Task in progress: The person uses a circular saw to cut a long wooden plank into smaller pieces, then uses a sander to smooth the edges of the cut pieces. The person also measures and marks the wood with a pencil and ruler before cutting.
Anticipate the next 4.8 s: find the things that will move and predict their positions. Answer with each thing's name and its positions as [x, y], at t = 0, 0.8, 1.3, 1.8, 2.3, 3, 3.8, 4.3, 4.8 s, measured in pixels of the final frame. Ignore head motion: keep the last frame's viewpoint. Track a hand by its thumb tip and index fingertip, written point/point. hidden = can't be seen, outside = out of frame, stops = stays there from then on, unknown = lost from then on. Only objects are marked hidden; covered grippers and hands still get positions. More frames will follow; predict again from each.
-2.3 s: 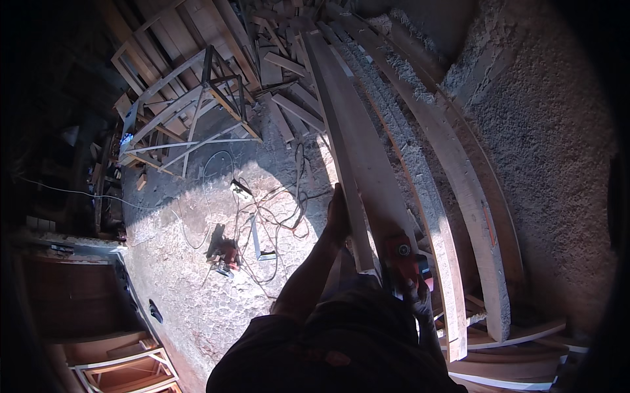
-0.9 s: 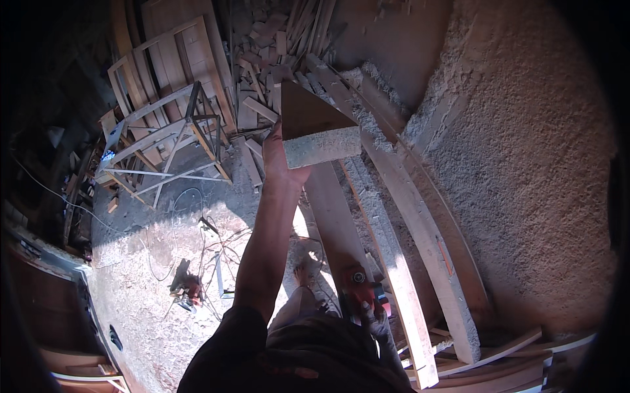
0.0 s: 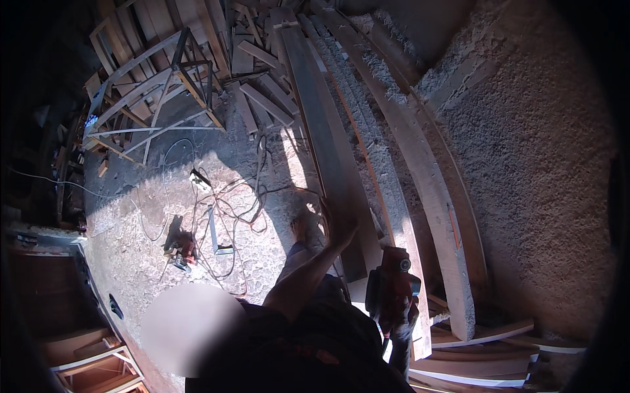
long wooden plank: [323, 152] [335, 149] [335, 149] [335, 149] [335, 149] [335, 149] [335, 149] [302, 66] [300, 53]
red electric planer: [394, 285] [360, 271] [360, 262] [358, 239] [350, 213] [327, 143] [306, 73] [292, 41] [285, 25]
left hand: [358, 219]/[324, 195] [355, 249]/[330, 237] [362, 246]/[318, 228] [358, 215]/[314, 201] [345, 176]/[309, 172] [332, 277]/[341, 268] [331, 125]/[315, 125] [331, 116]/[310, 112] [333, 112]/[305, 116]
right hand: [403, 302]/[400, 295] [359, 290]/[361, 286] [362, 285]/[361, 280] [358, 251]/[358, 249] [348, 207]/[351, 214] [330, 131]/[333, 150] [307, 59]/[308, 74] [294, 30]/[295, 40] [286, 12]/[288, 23]

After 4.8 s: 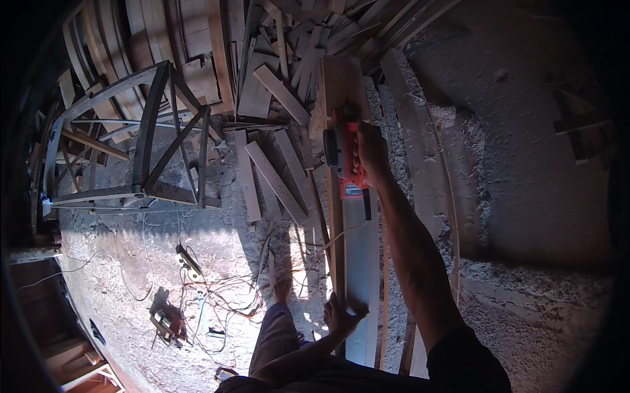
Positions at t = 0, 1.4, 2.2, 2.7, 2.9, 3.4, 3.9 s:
long wooden plank: [355, 221] outside stops
red electric planer: [348, 149] outside outside outside outside [360, 376] [364, 340]
left hand: [368, 313]/[332, 294] outside/[339, 378] outside/[341, 391] [324, 383]/[325, 378] outside outside [340, 351]/[332, 343]
right hand: [360, 118]/[353, 141] outside outside outside outside [359, 380]/[357, 366] [368, 336]/[358, 329]

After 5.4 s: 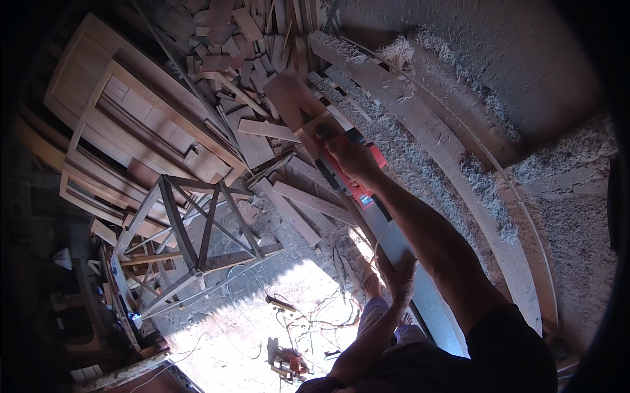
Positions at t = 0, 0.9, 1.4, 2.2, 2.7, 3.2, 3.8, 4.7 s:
long wooden plank: [384, 228] [372, 215] [400, 242] [426, 308] [421, 299] [435, 330] [428, 349] [428, 349]
red electric planer: [343, 157] [317, 110] [472, 351] [490, 385] [488, 385] [491, 388] outside outside
left hand: [414, 253]/[387, 242] [411, 256]/[386, 247] [405, 318]/[384, 308] [440, 330]/[420, 306] [432, 317]/[415, 304] [455, 336]/[439, 330] [440, 385]/[442, 371] outside
right hand: [326, 142]/[331, 154] [315, 120]/[319, 118] [480, 361]/[472, 353] outside/[495, 381] [497, 388]/[494, 377] [499, 392]/[495, 380] outside/[486, 387] outside

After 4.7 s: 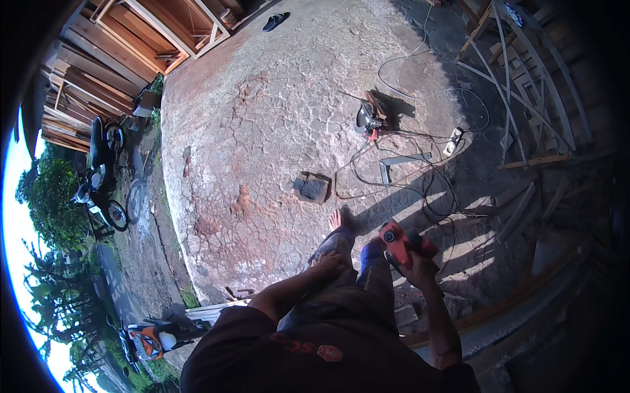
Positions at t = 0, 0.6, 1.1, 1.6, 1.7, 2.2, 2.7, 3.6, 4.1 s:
long wooden plank: [507, 320] [507, 320] [507, 320] [507, 320] [507, 320] [507, 320] [507, 320] [495, 324] [497, 335]
red electric planer: [406, 248] [340, 196] [304, 190] [309, 185] [309, 185] [309, 185] hidden hidden hidden
orange carpenter pencil: outside outside outside outside outside outside outside [405, 389] [416, 385]
left hand: [345, 271]/[340, 253] [310, 257]/[302, 246] [311, 252]/[306, 245] [331, 257]/[328, 244] [335, 242]/[332, 230] [350, 198]/[349, 193] [356, 232]/[358, 229] [437, 325]/[445, 309] [435, 333]/[453, 322]
right hand: [399, 264]/[406, 250] [337, 211]/[340, 200] [318, 204]/[318, 196] [380, 263]/[382, 254] [378, 279]/[379, 272] [322, 322]/[323, 319] [335, 311]/[343, 305] [389, 387]/outside [404, 383]/[406, 383]

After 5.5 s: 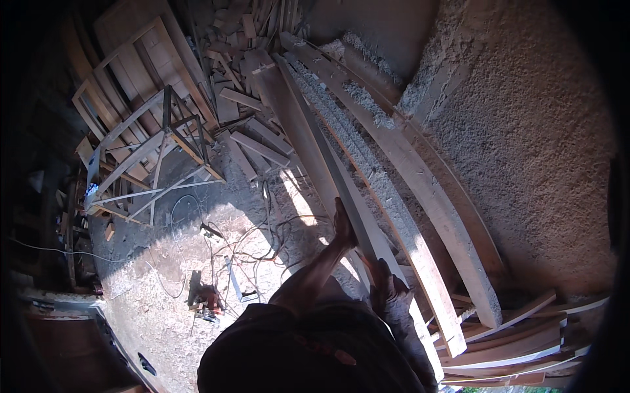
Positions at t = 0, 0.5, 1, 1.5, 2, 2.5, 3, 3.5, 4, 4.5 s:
long wooden plank: [333, 172] [331, 181] [282, 132] [280, 126] [282, 133] [338, 189] [332, 189] [320, 183] [320, 186] [333, 189]
orange carpenter pencil: hidden [399, 286] [369, 242] [369, 231] [369, 233] [388, 292] [442, 304] [338, 207] [376, 220] [400, 260]
left hand: [337, 199]/[357, 203] [301, 158]/[328, 160] [266, 126]/[289, 113] [265, 124]/[288, 111] [262, 121]/[299, 113] [333, 196]/[346, 193] [370, 209]/[341, 202] [370, 248]/[354, 236] [369, 256]/[360, 241] [357, 234]/[336, 218]
right hand: [377, 289]/[386, 263] [377, 303]/[400, 250] [343, 255]/[343, 224] [346, 248]/[344, 218] [354, 247]/[349, 221] [382, 294]/[392, 277] [430, 309]/[438, 299] [346, 222]/[341, 204] [372, 247]/[375, 233] [373, 291]/[395, 268]

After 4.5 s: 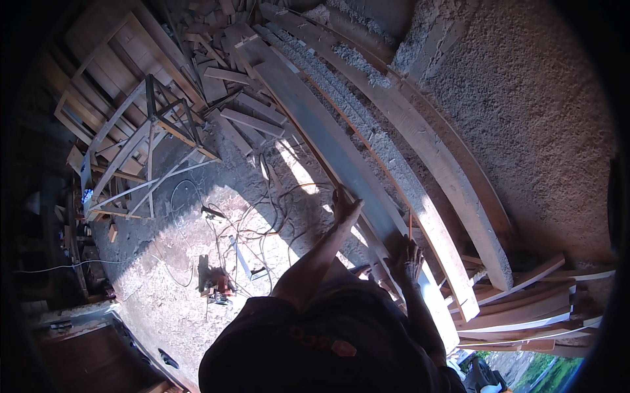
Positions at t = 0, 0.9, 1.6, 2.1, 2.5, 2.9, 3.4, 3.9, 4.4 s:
long wooden plank: [335, 157] [302, 128] [309, 154] [320, 152] [325, 155] stops
orange carpenter pencil: [411, 226] [399, 225] [425, 287] [480, 296] [510, 276] [514, 279] [511, 334] [565, 312] [484, 300]
thin wooden board: [514, 285] [514, 285] [514, 285] [514, 285] [525, 281] [519, 287] [525, 333] [567, 328] [516, 241]
left hand: [364, 202]/[340, 187] [323, 141]/[293, 137] [295, 130]/[290, 132] [336, 195]/[327, 193] [332, 259]/[319, 250] [346, 274]/[334, 264] [348, 291]/[346, 281] [490, 328]/[496, 307] [480, 200]/[494, 220]
right hand: [384, 260]/[406, 235] [367, 250]/[393, 230] [412, 285]/[422, 281] [474, 299]/[478, 299] [507, 276]/[508, 281] [510, 275]/[509, 278] [512, 330]/[518, 329] [562, 314]/[579, 306] [471, 301]/[494, 279]

